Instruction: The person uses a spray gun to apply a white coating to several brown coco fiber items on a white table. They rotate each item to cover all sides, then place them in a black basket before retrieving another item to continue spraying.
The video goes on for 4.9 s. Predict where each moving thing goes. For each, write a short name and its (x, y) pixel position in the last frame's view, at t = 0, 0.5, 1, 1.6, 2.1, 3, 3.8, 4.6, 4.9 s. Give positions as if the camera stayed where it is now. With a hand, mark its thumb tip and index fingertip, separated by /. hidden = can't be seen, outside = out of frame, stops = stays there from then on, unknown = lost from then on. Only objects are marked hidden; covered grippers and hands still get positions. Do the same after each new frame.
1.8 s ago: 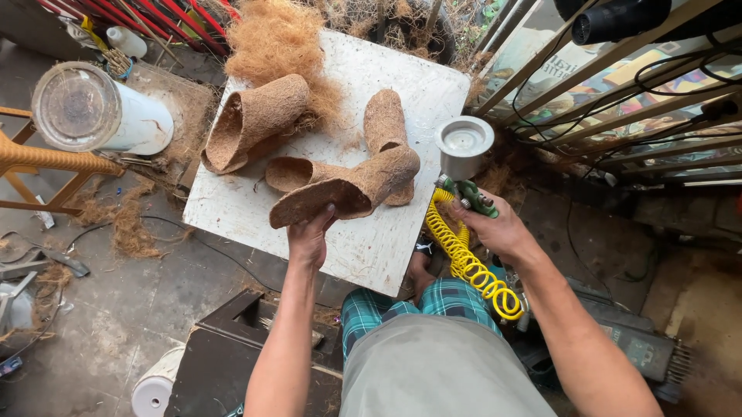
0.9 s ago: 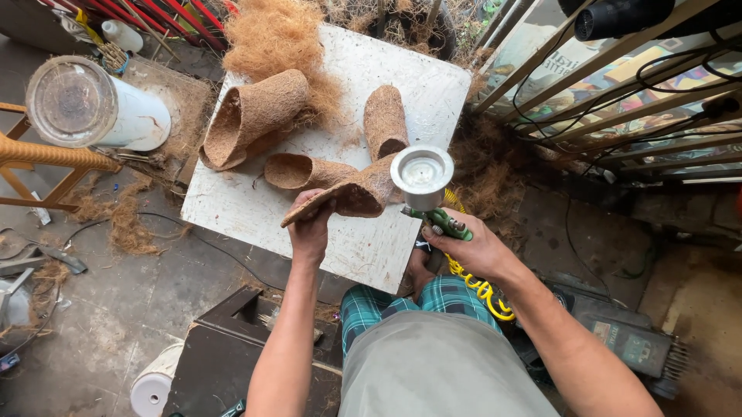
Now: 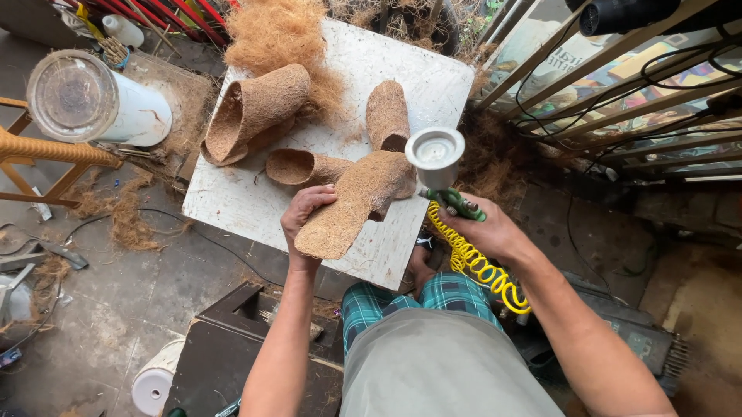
brown coco fiber slipper: (357, 202) (365, 199) (386, 187) (401, 190) (408, 192) (388, 174) (376, 150) (386, 165) (380, 162)
green spray gun with metal cup and yellow hose: (441, 182) (469, 166) (509, 147) (512, 139) (514, 132) (476, 167) (450, 202) (471, 176) (446, 190)
left hand: (340, 204)/(336, 200) (344, 203)/(336, 197) (366, 216)/(367, 213) (359, 218)/(355, 222) (388, 210)/(383, 181) (366, 179)/(360, 148) (349, 164)/(336, 132) (354, 182)/(350, 150) (349, 179)/(345, 145)
right hand: (437, 220)/(449, 224) (453, 196)/(462, 203) (455, 172)/(468, 164) (465, 170)/(478, 161) (465, 169)/(479, 158) (447, 195)/(456, 202) (438, 235)/(456, 240) (444, 202)/(451, 203) (432, 223)/(441, 214)

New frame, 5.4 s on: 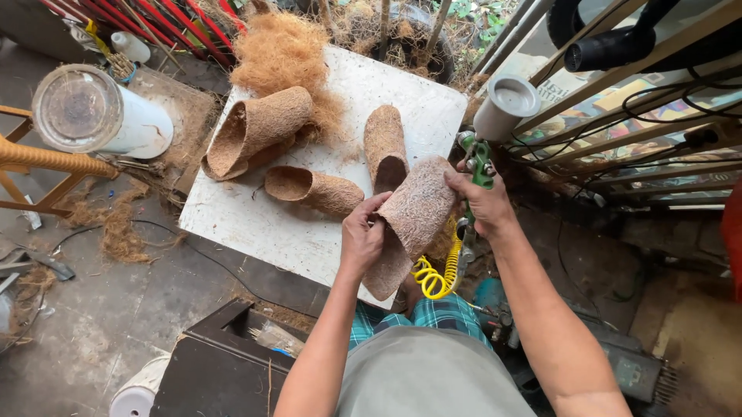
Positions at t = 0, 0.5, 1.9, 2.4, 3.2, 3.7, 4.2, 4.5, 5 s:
brown coco fiber slipper: (408, 224) (410, 206) (341, 176) (357, 187) (350, 197) (342, 196) (327, 189) (322, 193) (327, 203)
green spray gun with metal cup and yellow hose: (488, 140) (489, 164) (415, 213) (423, 201) (423, 197) (415, 203) (412, 208) (414, 204) (457, 187)
left hand: (382, 221)/(392, 195) (400, 223)/(385, 202) (335, 198)/(341, 181) (340, 204)/(347, 193) (332, 195)/(345, 182) (321, 199)/(325, 194) (324, 199)/(327, 195) (329, 216)/(332, 212) (318, 229)/(323, 226)
right hand: (445, 170)/(460, 171) (445, 181)/(464, 176) (407, 243)/(409, 235) (416, 232)/(427, 236) (412, 225)/(433, 235) (402, 244)/(412, 252) (408, 246)/(416, 246) (414, 244)/(422, 242) (440, 216)/(458, 231)

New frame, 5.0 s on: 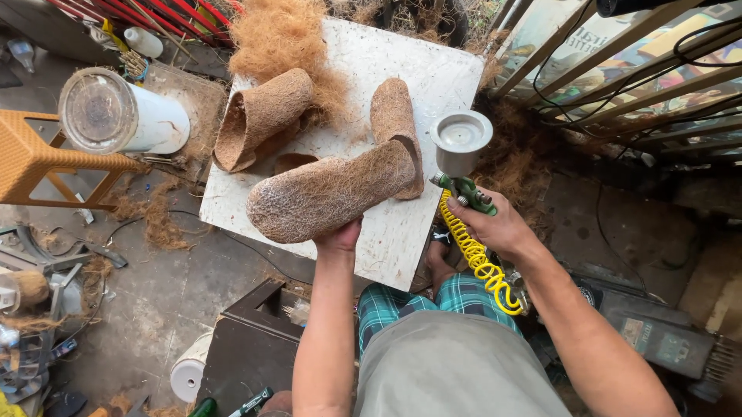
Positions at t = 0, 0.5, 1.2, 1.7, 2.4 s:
green spray gun with metal cup and yellow hose: (461, 171) (463, 168) (414, 201) (413, 213) (444, 205)
left hand: (325, 220)/(329, 216) (325, 220)/(328, 217) (325, 220)/(328, 217) (329, 219)/(333, 216) (333, 195)/(339, 191)
right hand: (443, 204)/(464, 220) (449, 202)/(466, 218) (406, 241)/(425, 246) (404, 260)/(417, 261) (427, 234)/(446, 243)

